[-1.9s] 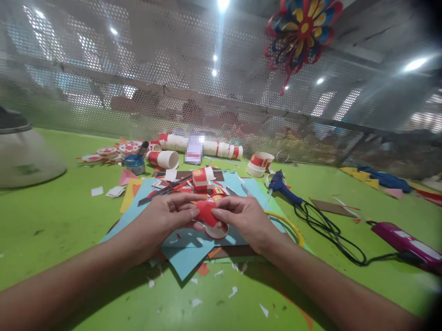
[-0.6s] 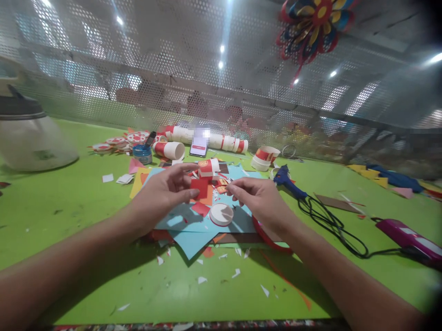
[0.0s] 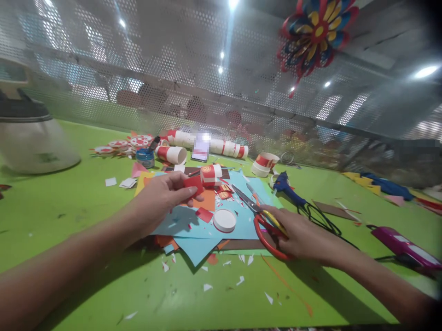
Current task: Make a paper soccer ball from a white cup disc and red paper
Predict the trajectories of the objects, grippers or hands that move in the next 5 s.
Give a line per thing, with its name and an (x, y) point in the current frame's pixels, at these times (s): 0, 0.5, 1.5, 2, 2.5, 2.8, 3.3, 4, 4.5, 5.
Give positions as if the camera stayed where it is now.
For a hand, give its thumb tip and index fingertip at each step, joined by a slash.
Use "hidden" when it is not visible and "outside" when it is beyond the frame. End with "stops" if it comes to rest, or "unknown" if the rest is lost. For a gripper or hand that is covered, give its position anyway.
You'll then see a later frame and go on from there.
small red paper piece: (194, 185) (197, 191) (201, 191) (201, 191) (200, 191) stops
scissors with red and yellow handles: (260, 215) (288, 217) (246, 221) (246, 220) (246, 220) (245, 221) (245, 222) stops
left hand: (203, 189)/(197, 190) (203, 190)/(200, 195) (207, 191)/(207, 199) stops
right hand: (280, 237)/(259, 209) (291, 234)/(275, 209) (242, 253)/(242, 232) (240, 248)/(242, 234) (236, 251)/(240, 234) (237, 250)/(236, 227) (235, 248)/(238, 231) (238, 244)/(237, 229) stops

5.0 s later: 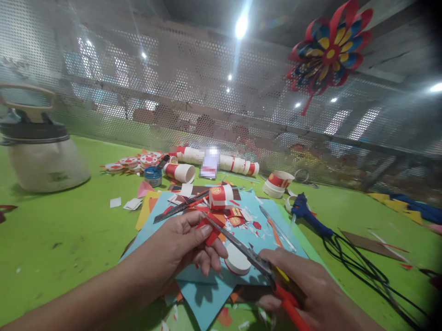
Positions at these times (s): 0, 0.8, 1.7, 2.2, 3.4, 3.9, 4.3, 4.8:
small red paper piece: (212, 229) (209, 235) (189, 214) (172, 195) (159, 186) (157, 186) (160, 181) (181, 196)
scissors with red and yellow handles: (269, 270) (265, 269) (269, 244) (281, 289) stops
left hand: (219, 226)/(219, 237) (220, 229)/(217, 241) (200, 209)/(197, 215) (175, 187)/(176, 194) (164, 176)/(163, 183) (159, 178)/(159, 183) (156, 176)/(157, 179) (186, 193)/(188, 198)
right hand: (261, 295)/(255, 272) (256, 293)/(249, 270) (278, 256)/(267, 238) (216, 236)/(224, 241) (218, 230)/(218, 239) (186, 211)/(188, 221) (164, 201)/(169, 194) (226, 230)/(224, 238)

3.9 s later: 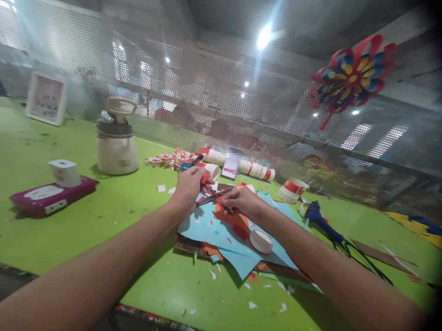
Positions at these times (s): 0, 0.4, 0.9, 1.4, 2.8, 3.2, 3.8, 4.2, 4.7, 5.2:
small red paper piece: (205, 177) (201, 175) (223, 187) (239, 208) (225, 184) (228, 191) (233, 203) (236, 205) (263, 225) (270, 223)
left hand: (206, 171)/(208, 175) (203, 170)/(205, 172) (226, 185)/(228, 189) (247, 214)/(242, 220) (227, 186)/(228, 182) unknown
right hand: (219, 201)/(220, 209) (201, 191)/(203, 186) (257, 216)/(254, 223) (278, 229)/(280, 240) (299, 219)/(298, 225) (298, 222)/(298, 227) (274, 224)/(277, 223) (278, 218)/(282, 223) (277, 229)/(270, 237) (273, 234)/(266, 237)

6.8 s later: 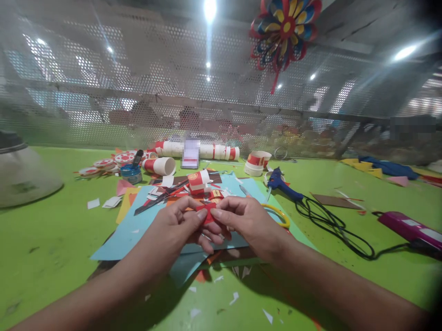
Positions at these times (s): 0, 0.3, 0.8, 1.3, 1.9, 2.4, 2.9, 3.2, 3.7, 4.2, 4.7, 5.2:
left hand: (217, 211)/(209, 218) (212, 211)/(211, 219) (216, 214)/(212, 221) (216, 215)/(208, 221) (215, 213)/(210, 221) (207, 207)/(218, 223) (210, 213)/(216, 224) (214, 218)/(211, 220) (214, 216)/(205, 218) (216, 215)/(206, 219) (217, 215)/(208, 219) (212, 238)/(211, 217)
right hand: (208, 212)/(216, 222) (208, 212)/(218, 222) (207, 213)/(217, 222) (207, 214)/(216, 222) (214, 201)/(216, 224) (210, 208)/(219, 225) (210, 210)/(221, 227) (212, 210)/(219, 225) (215, 207)/(220, 225) (214, 207)/(218, 224) stops

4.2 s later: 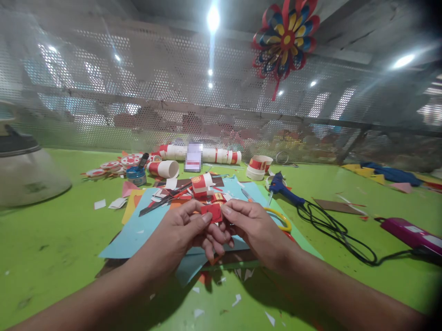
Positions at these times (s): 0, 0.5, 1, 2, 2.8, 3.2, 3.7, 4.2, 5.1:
left hand: (220, 216)/(211, 220) (222, 216)/(212, 220) (216, 239)/(215, 218) (219, 215)/(214, 222) (219, 212)/(213, 221) (218, 211)/(213, 220) (204, 198)/(219, 221) (213, 205)/(214, 222) (222, 215)/(212, 222)
right hand: (218, 208)/(222, 225) (215, 210)/(221, 224) (216, 210)/(221, 226) (214, 210)/(220, 229) (213, 216)/(219, 227) (214, 216)/(219, 227) (213, 211)/(220, 224) (212, 215)/(220, 225) (211, 221)/(219, 230)

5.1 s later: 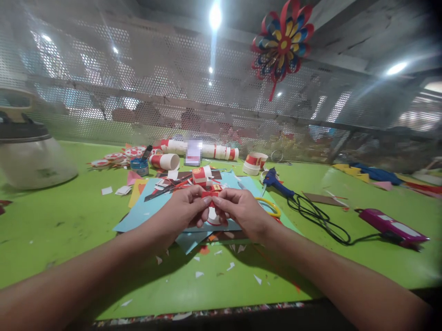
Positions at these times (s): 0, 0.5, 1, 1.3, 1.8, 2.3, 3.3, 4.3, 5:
left hand: (220, 196)/(212, 203) (220, 196)/(212, 204) (217, 194)/(210, 203) (218, 195)/(212, 205) (220, 198)/(215, 205) (220, 197)/(212, 204) (224, 199)/(218, 211) (224, 201)/(219, 213) (221, 199)/(217, 209)
right hand: (211, 199)/(218, 208) (214, 194)/(218, 204) (225, 180)/(224, 194) (222, 183)/(222, 200) (217, 191)/(221, 203) (216, 190)/(218, 200) (219, 189)/(223, 203) (214, 193)/(219, 204) (215, 190)/(218, 204)

